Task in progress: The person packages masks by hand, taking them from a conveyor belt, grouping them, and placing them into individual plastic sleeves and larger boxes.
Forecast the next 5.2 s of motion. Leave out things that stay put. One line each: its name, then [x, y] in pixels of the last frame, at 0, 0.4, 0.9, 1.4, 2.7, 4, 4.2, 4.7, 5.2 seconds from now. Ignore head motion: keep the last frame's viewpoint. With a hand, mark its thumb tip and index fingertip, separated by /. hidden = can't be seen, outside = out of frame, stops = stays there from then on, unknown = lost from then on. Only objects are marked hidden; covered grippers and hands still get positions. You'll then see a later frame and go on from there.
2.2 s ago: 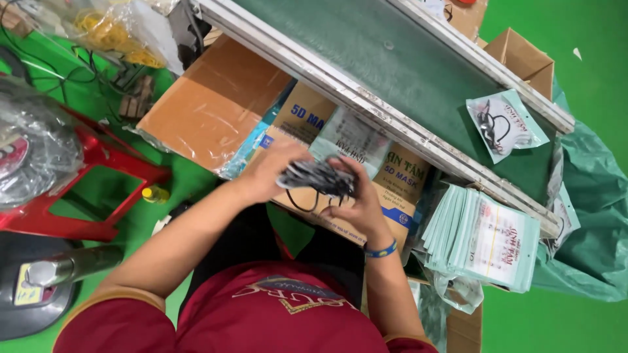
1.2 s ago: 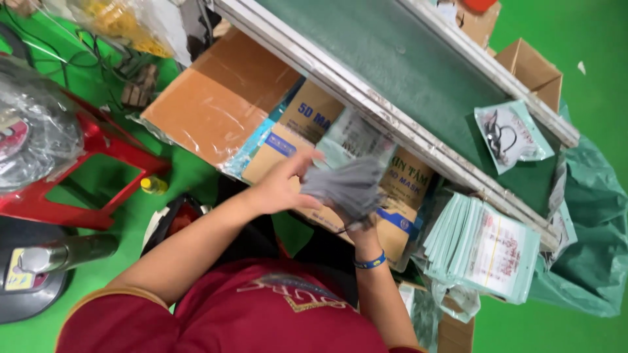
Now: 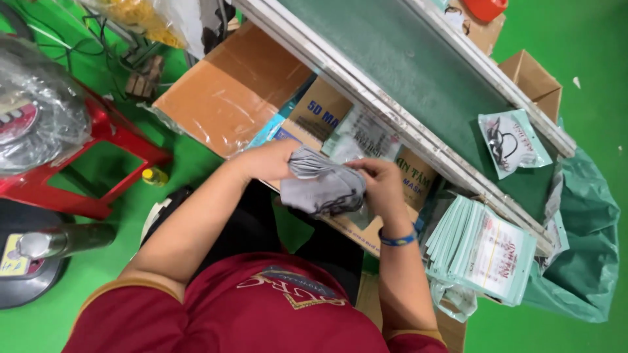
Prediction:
stack of grey masks: [322, 184] [335, 173] [333, 261] [335, 235] [543, 168] [504, 157] stops
mint-green plastic sleeve: [363, 140] [379, 183] [330, 256] [341, 227] [553, 169] [507, 157] stops
stack of grey masks: hidden hidden hidden hidden outside [316, 194] [334, 191] [268, 161] [319, 223]
mint-green plastic sleeve: hidden [370, 138] [370, 138] [370, 138] [370, 138] [370, 138] [370, 138] [368, 153] [357, 158]
left hand: [311, 188]/[323, 176] [328, 182]/[328, 174] [325, 264]/[332, 253] [330, 222]/[330, 211] [306, 3]/outside [305, 200]/[318, 168] [306, 208]/[318, 161] [273, 174]/[275, 161] [314, 222]/[322, 198]
right hand: [358, 169]/[351, 163] [326, 187]/[338, 158] [326, 247]/[326, 226] [345, 221]/[344, 217] [522, 152]/[546, 145] [320, 205]/[325, 191] [330, 212]/[329, 198] [347, 182]/[347, 171] [347, 172]/[345, 158]

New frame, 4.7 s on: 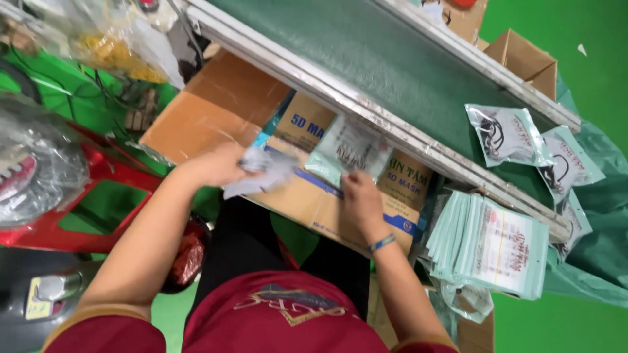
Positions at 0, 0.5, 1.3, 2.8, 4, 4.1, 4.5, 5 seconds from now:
stack of grey masks: [262, 172] [325, 227] [326, 184] [338, 256] [451, 186] [509, 156] stops
mint-green plastic sleeve: [350, 151] [343, 157] [363, 184] [332, 245] [462, 171] [518, 147] [512, 154] [512, 154]
stack of grey masks: hidden hidden hidden hidden outside outside outside [354, 55]
left hand: [268, 184]/[270, 171] [318, 227]/[324, 202] [316, 187]/[321, 179] [320, 237]/[320, 227] [325, 176]/[331, 148] [319, 132]/[320, 98] [291, 24]/[314, 4] [350, 86]/[347, 40]
right hand: [346, 183]/[344, 172] [344, 173]/[340, 159] [324, 200]/[330, 170] [353, 235]/[351, 230] [516, 164]/[514, 177] [591, 144]/[592, 146] [464, 122]/[485, 97] [326, 115]/[361, 76]

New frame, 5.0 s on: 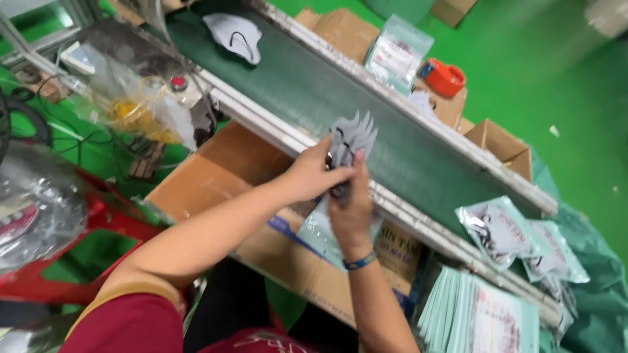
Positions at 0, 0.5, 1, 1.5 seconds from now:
stack of grey masks: [348, 149] [307, 253] [297, 279] [322, 269]
left hand: [345, 168]/[343, 130] [296, 274]/[302, 222] [288, 275]/[302, 242] [285, 298]/[303, 241]
right hand: [322, 192]/[354, 161] [300, 263]/[312, 241] [301, 279]/[305, 251] [311, 283]/[314, 260]

